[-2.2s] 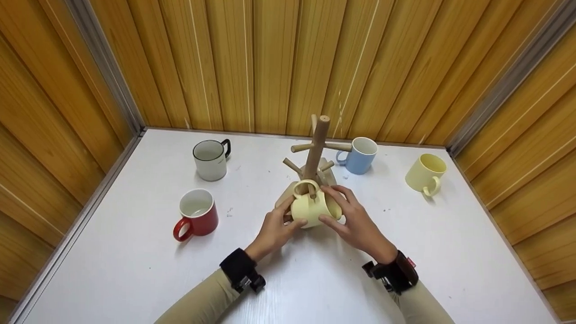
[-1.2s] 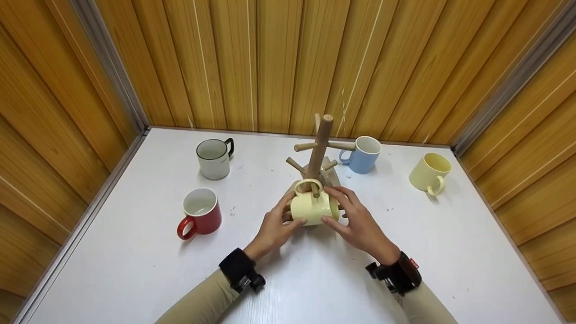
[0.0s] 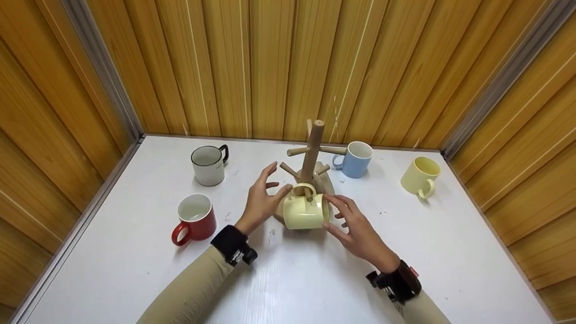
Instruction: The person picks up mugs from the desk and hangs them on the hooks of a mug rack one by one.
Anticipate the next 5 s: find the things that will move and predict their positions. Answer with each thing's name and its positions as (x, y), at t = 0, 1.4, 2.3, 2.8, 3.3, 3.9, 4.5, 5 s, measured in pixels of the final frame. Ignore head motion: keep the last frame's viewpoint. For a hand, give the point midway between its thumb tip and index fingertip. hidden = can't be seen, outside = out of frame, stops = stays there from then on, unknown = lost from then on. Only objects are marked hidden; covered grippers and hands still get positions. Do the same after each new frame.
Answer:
pale yellow mug: (305, 212) (301, 212) (301, 212) (301, 212) (308, 213) (317, 209) (323, 200) (324, 195)
left hand: (289, 177) (295, 170) (295, 170) (294, 170) (291, 175) (289, 186) (298, 202) (309, 211)
right hand: (329, 213) (321, 192) (315, 184) (315, 184) (319, 184) (329, 187) (335, 185) (332, 179)

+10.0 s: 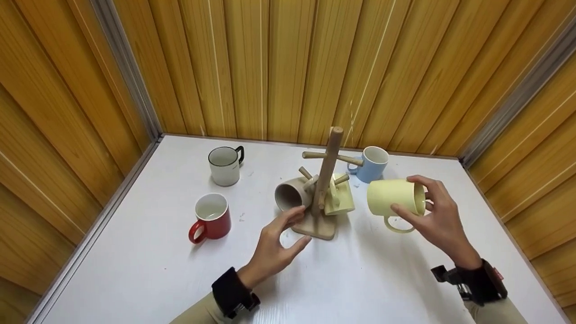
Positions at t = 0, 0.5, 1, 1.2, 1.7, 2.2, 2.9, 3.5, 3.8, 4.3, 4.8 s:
pale yellow mug: (394, 198) (356, 223) (335, 235) (335, 236) (333, 238) (332, 239) (334, 237) (328, 229) (327, 228) stops
left hand: (312, 226) (326, 234) (328, 241) (327, 241) (325, 241) (323, 235) (321, 227) (322, 232) (320, 229) stops
right hand: (406, 197) (371, 222) (349, 232) (349, 231) (356, 227) (353, 249) (350, 236) (344, 222) (342, 218) stops

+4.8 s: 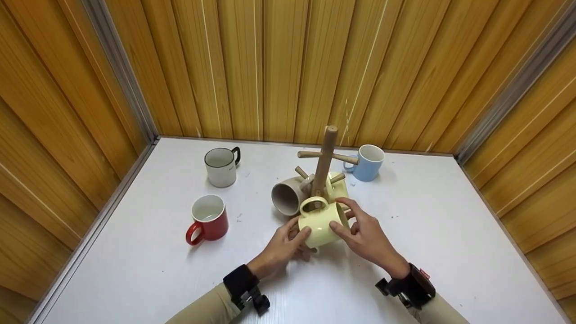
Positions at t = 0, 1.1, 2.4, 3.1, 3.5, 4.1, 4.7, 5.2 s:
left hand: (315, 224) (313, 223) (312, 223) (304, 221) (309, 201) (322, 192) stops
right hand: (337, 214) (337, 216) (334, 218) (336, 222) (341, 228) (353, 223) (356, 185) (341, 181)

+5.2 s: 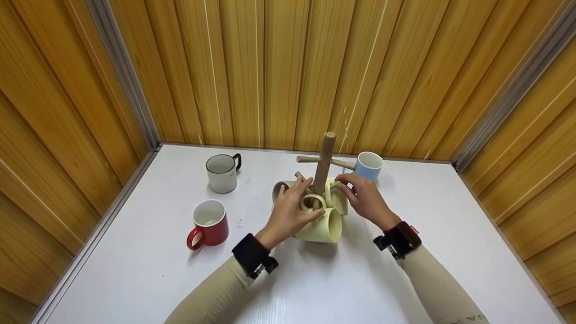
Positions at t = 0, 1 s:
pale yellow mug: (321, 226) (308, 219)
left hand: (322, 197) (307, 192)

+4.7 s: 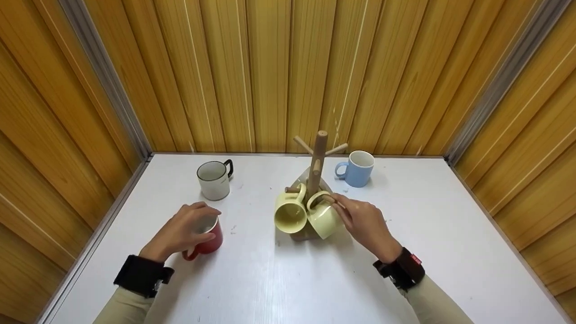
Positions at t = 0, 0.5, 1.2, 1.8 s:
red mug with white inside: (206, 233) (220, 229) (238, 220) (277, 216)
left hand: (221, 228) (228, 220) (238, 210) (271, 204)

